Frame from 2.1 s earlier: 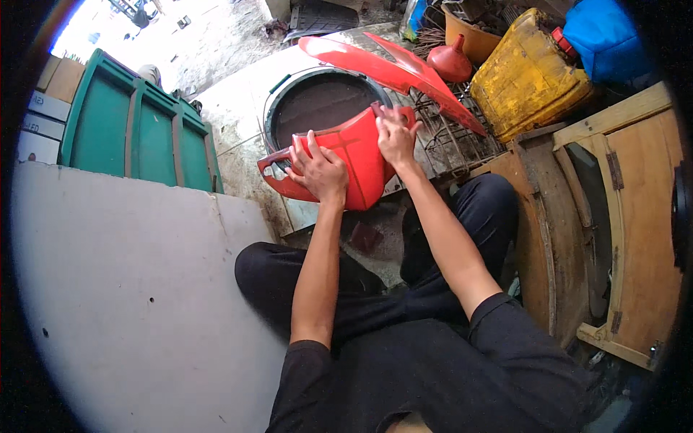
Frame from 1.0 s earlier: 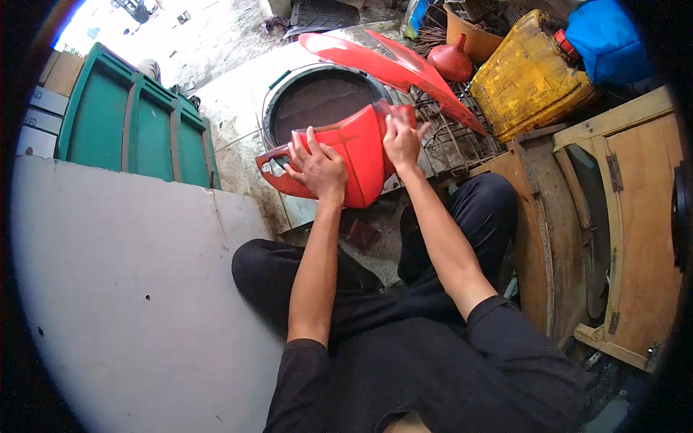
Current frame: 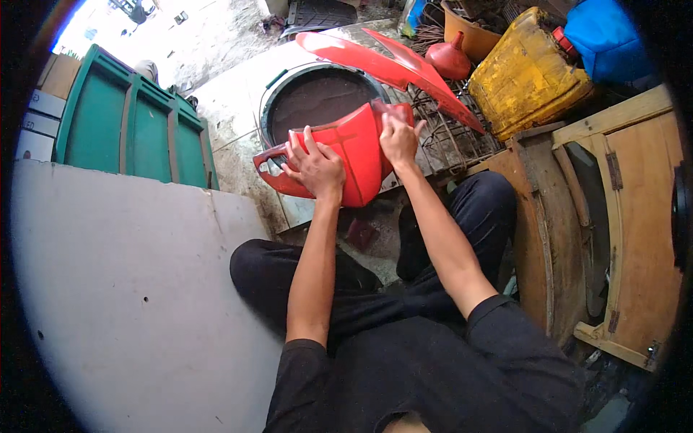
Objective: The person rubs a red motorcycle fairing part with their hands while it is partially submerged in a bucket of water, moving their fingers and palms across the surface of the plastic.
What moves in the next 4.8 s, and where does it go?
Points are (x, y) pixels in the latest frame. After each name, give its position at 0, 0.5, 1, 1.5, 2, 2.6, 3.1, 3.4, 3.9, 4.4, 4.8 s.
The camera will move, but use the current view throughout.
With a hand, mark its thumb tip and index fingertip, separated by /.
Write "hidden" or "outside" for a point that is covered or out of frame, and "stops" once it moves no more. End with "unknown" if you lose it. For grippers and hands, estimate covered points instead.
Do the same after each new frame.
small piece of sandpaper: (380, 108) (381, 112) (386, 119) (386, 124) (379, 128) (379, 133) (395, 139) (379, 141) (396, 135) (398, 129) (396, 119)
right hand: (381, 117)/(379, 111) (382, 123)/(380, 114) (382, 131)/(382, 122) (389, 136)/(390, 125) (387, 142)/(385, 130) (385, 148)/(387, 134) (394, 155)/(398, 140) (384, 158)/(386, 140) (397, 149)/(402, 136) (396, 141)/(398, 128) (397, 130)/(398, 116)

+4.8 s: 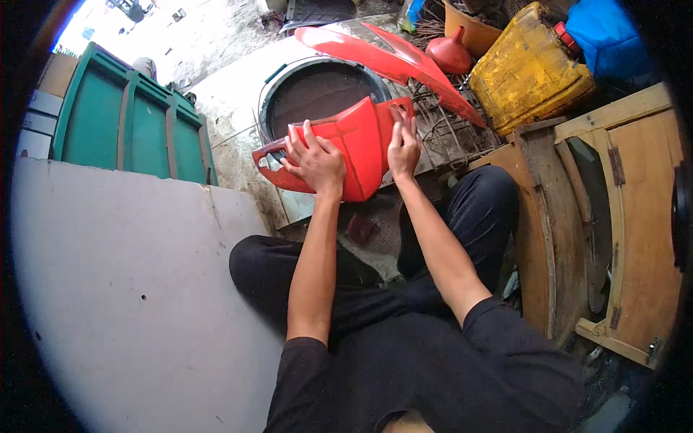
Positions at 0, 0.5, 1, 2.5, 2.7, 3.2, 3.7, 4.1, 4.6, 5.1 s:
small piece of sandpaper: (396, 114) (386, 114) (409, 102) (389, 103) (382, 102) (393, 103) (403, 102) (393, 103) (402, 99) (391, 105)
right hand: (397, 124)/(398, 111) (397, 120)/(398, 113) (409, 107)/(406, 101) (392, 114)/(392, 105) (390, 111)/(393, 103) (398, 113)/(401, 111) (404, 107)/(403, 100) (396, 113)/(395, 103) (405, 106)/(406, 101) (393, 114)/(393, 101)

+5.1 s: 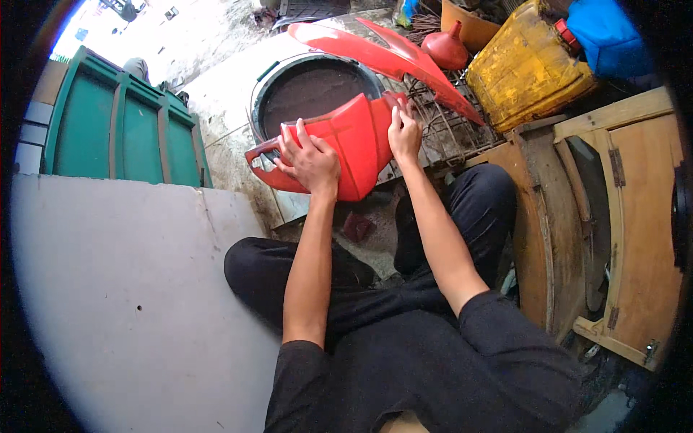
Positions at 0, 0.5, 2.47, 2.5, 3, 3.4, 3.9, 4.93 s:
red motorcycle fairing panel: (344, 144) (353, 140) (356, 134) (350, 138) stops
small piece of sandpaper: (391, 101) (400, 98) (405, 85) (397, 88) (395, 96) (391, 104) (391, 89) hidden
right hand: (393, 110)/(393, 96) (399, 107)/(401, 94) (399, 95)/(399, 86) (398, 96)/(397, 86) (395, 106)/(396, 89) (389, 115)/(391, 95) (378, 98)/(391, 80) (382, 119)/(400, 105)

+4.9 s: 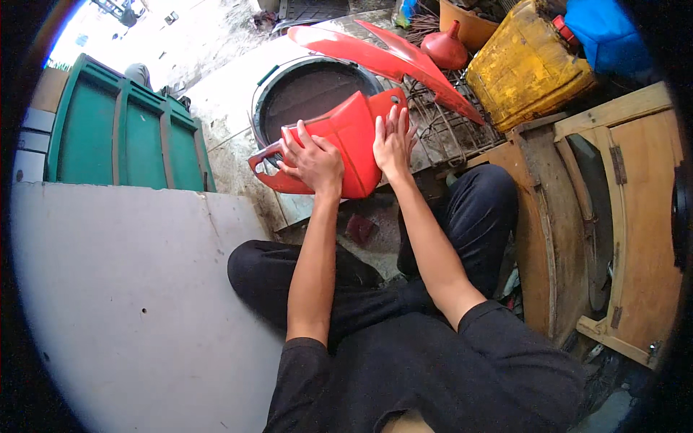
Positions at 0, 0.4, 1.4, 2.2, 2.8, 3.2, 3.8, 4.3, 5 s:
right hand: (377, 123)/(395, 108) (376, 122)/(386, 105) (369, 133)/(380, 114) (379, 96)/(391, 80) (376, 91)/(390, 75) (376, 98)/(389, 81) unknown

